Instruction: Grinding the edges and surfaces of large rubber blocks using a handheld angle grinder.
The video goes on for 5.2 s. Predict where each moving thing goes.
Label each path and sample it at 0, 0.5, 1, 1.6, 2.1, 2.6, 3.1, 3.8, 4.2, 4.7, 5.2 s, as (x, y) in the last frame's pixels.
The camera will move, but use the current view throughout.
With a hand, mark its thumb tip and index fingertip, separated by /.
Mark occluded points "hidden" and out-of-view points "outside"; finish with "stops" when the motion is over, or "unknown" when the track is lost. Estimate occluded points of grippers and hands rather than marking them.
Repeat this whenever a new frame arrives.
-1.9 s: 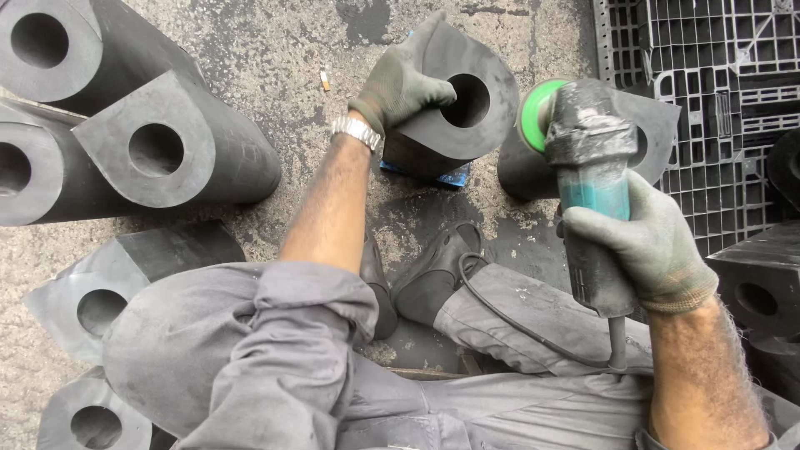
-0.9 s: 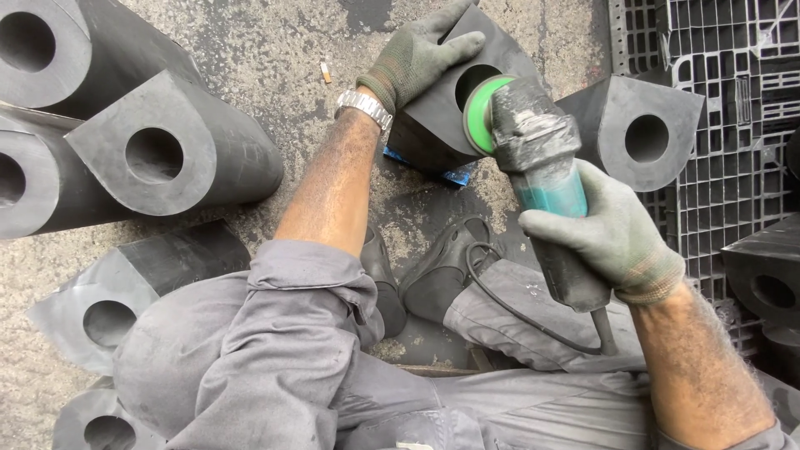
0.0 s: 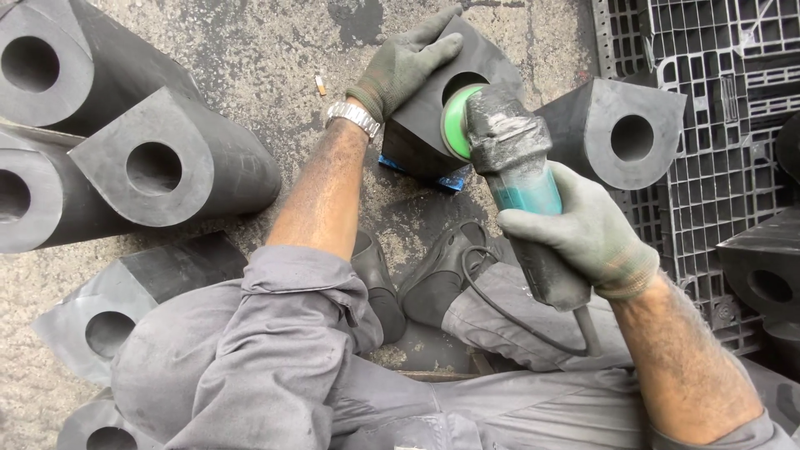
teal angle grinder with green disc: (522, 188) (544, 196) (571, 199) (547, 192) (550, 204) (602, 183) (570, 205) (554, 208) (553, 210) (563, 182) (564, 179)
black D-shaped rubber block with hole: (444, 100) (452, 101) (450, 102) (449, 102) (449, 102) (447, 106) (448, 115) (447, 118) (447, 117) (451, 117) (455, 116)
left hand: (458, 43)/(455, 5) (455, 38)/(447, 5) (454, 39)/(447, 5) (456, 41)/(452, 2) (458, 44)/(455, 5) (444, 85)/(449, 24) (466, 52)/(470, 35) (463, 48)/(458, 43) (465, 46)/(458, 41) (464, 35)/(458, 36) (464, 27)/(458, 39)
right hand: (503, 219)/(509, 184) (524, 231)/(533, 196) (549, 226)/(558, 195) (521, 221)/(533, 189) (527, 235)/(537, 200) (576, 208)/(584, 180) (548, 238)/(556, 203) (535, 242)/(540, 205) (535, 245)/(540, 207) (541, 211)/(547, 178) (539, 203)/(545, 174)

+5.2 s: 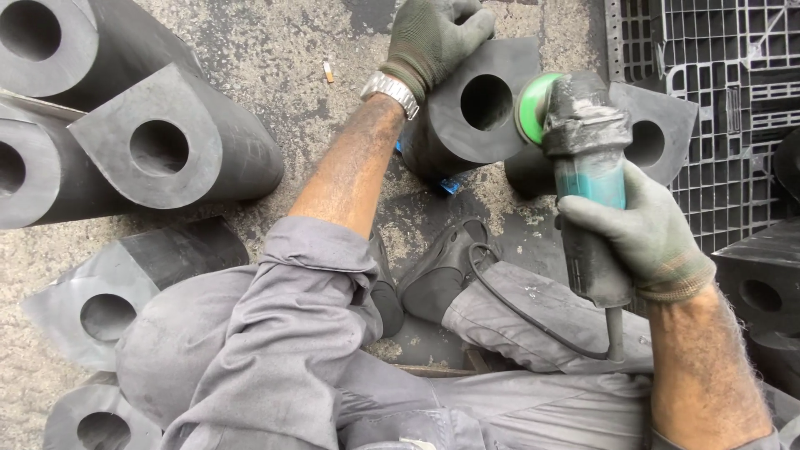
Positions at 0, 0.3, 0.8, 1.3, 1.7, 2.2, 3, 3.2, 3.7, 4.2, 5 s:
teal angle grinder with green disc: (588, 179) (533, 192) (501, 158) (499, 175) (548, 194) (682, 180) (627, 184) (587, 202) (580, 204) (570, 203) (570, 180)
left hand: (490, 19)/(481, 31) (452, 8)/(458, 2) (420, 31)/(419, 14) (428, 29)/(430, 11) (429, 16)/(442, 18) (447, 43)/(423, 38) (460, 95)/(492, 13) (465, 89)/(496, 9) (477, 86)/(500, 10) (479, 42)/(495, 12) (468, 32)/(488, 19)
right hand: (563, 201)/(566, 173) (515, 224)/(520, 189) (480, 189)/(491, 158) (478, 209)/(490, 177) (528, 225)/(533, 196) (660, 198)/(662, 182) (604, 207)/(607, 183) (566, 232)/(572, 196) (559, 235)/(566, 197) (548, 232)/(558, 192) (548, 207)/(557, 176)

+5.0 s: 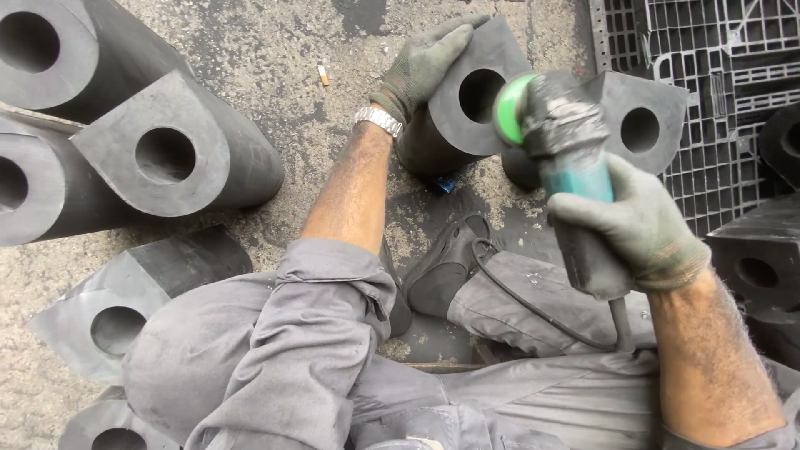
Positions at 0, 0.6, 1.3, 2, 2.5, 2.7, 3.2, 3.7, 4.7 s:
teal angle grinder with green disc: (574, 175) (573, 171) (588, 192) (666, 166) (707, 201) (703, 210) (669, 213) (713, 189) outside
black D-shaped rubber block with hole: (465, 103) (467, 100) (476, 96) (518, 87) (701, 103) (654, 79) (720, 18) outside outside
black D-shaped rubber block with hole: (622, 125) (622, 125) (622, 125) (622, 125) (622, 125) (622, 125) (622, 125) (622, 125) (668, 122)
left hand: (466, 35)/(485, 20) (462, 31)/(481, 24) (453, 25)/(473, 17) (537, 111)/(532, 40) (493, 164)/(474, 106) (486, 148)/(453, 100) (468, 153)/(425, 125) (475, 56)/(420, 16) (609, 159)/(616, 135)
right hand: (554, 202)/(560, 171) (553, 196)/(563, 161) (568, 218)/(572, 189) (641, 180)/(635, 163) (686, 219)/(673, 194) (677, 231)/(668, 201) (655, 236)/(647, 209) (700, 204)/(683, 187) outside/(776, 186)

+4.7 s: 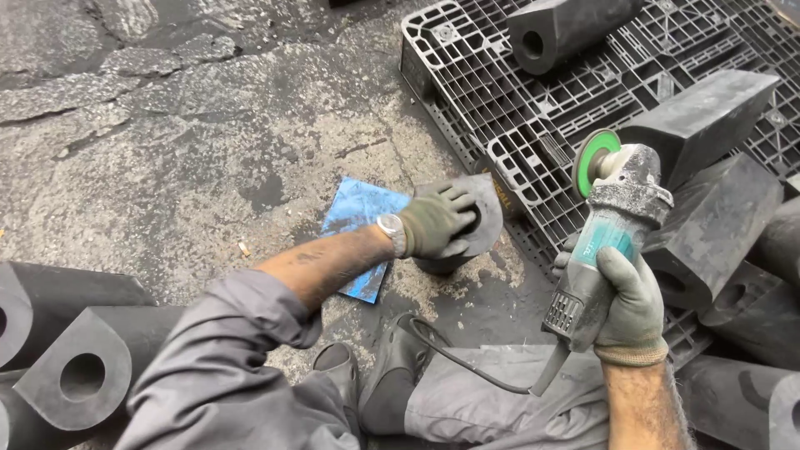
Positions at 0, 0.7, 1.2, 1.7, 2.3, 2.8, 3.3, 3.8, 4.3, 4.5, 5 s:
teal angle grinder with green disc: (605, 238) (584, 299) (560, 305) (550, 308) (527, 315) (516, 320) (510, 323) (488, 336) (481, 352) (452, 335) (468, 345)
black D-shaped rubber block with hole: (460, 225) (460, 219) (380, 215) (335, 221) (324, 231) (334, 224) (351, 224) (356, 225) (350, 245) (347, 248) (341, 256)
left hand: (470, 241)/(469, 216) (476, 251)/(466, 234) (404, 199)/(356, 194) (348, 262)/(339, 224) (398, 259)/(334, 206) (384, 249)/(338, 222) (344, 256)/(343, 208) (392, 244)/(354, 213) (378, 276)/(353, 242) (395, 272)/(355, 244) (408, 301)/(372, 289)
right hand: (609, 249)/(583, 232) (584, 310)/(565, 284) (557, 323)/(544, 300) (539, 323)/(534, 296) (518, 333)/(512, 310) (501, 334)/(503, 311) (500, 336)/(497, 316) (481, 355)/(476, 327) (474, 375)/(466, 337) (445, 359)/(438, 325) (465, 367)/(454, 331)

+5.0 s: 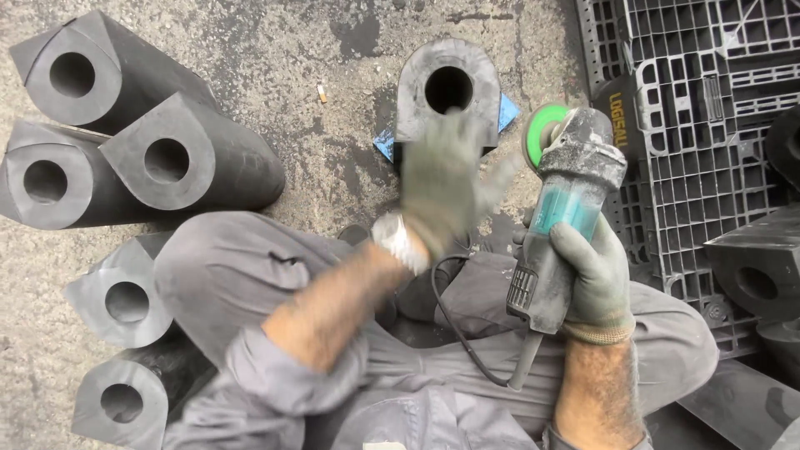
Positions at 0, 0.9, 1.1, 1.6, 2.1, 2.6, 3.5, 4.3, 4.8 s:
teal angle grinder with green disc: (566, 212) (525, 211) (521, 211) (507, 209) (476, 201) (455, 194) (473, 182) (502, 188) (507, 185)
left hand: (518, 158)/(481, 139) (501, 228)/(523, 231) (497, 228)/(523, 232) (484, 228)/(518, 230) (460, 224)/(495, 223) (443, 220)/(482, 210) (448, 204)/(479, 205) (487, 214)/(495, 201) (476, 206)/(507, 214)
right hand: (561, 225)/(551, 201) (519, 233)/(524, 205) (512, 231)/(518, 204) (494, 229)/(507, 199) (467, 225)/(477, 188) (446, 218)/(459, 173) (458, 201)/(470, 176) (489, 205)/(504, 177) (494, 203)/(504, 176)

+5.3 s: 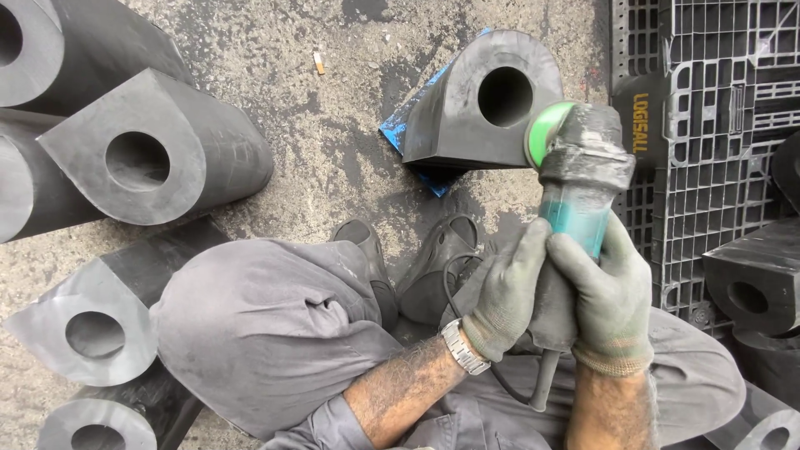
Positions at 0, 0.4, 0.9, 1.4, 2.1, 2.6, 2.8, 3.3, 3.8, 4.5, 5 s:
teal angle grinder with green disc: (574, 216) (565, 206) (577, 216) (551, 206) (545, 203) (578, 203) (556, 207) (549, 217) (577, 230) (554, 238) (667, 277)
left hand: (526, 229)/(550, 226) (512, 214)/(551, 218) (540, 241)/(545, 215) (508, 220)/(542, 224) (511, 219)/(559, 227) (530, 214)/(568, 223) (522, 223)/(561, 227) (505, 236)/(547, 235) (527, 242)/(561, 250) (519, 251)/(558, 259) (510, 166)/(425, 138)
right hand: (560, 238)/(569, 202) (548, 226)/(560, 192) (561, 234)/(569, 203) (527, 237)/(546, 196) (531, 234)/(548, 188) (561, 226)/(569, 188) (542, 235)/(555, 191) (537, 247)/(549, 196) (560, 254)/(571, 221) (542, 269)/(557, 217) (668, 301)/(646, 269)

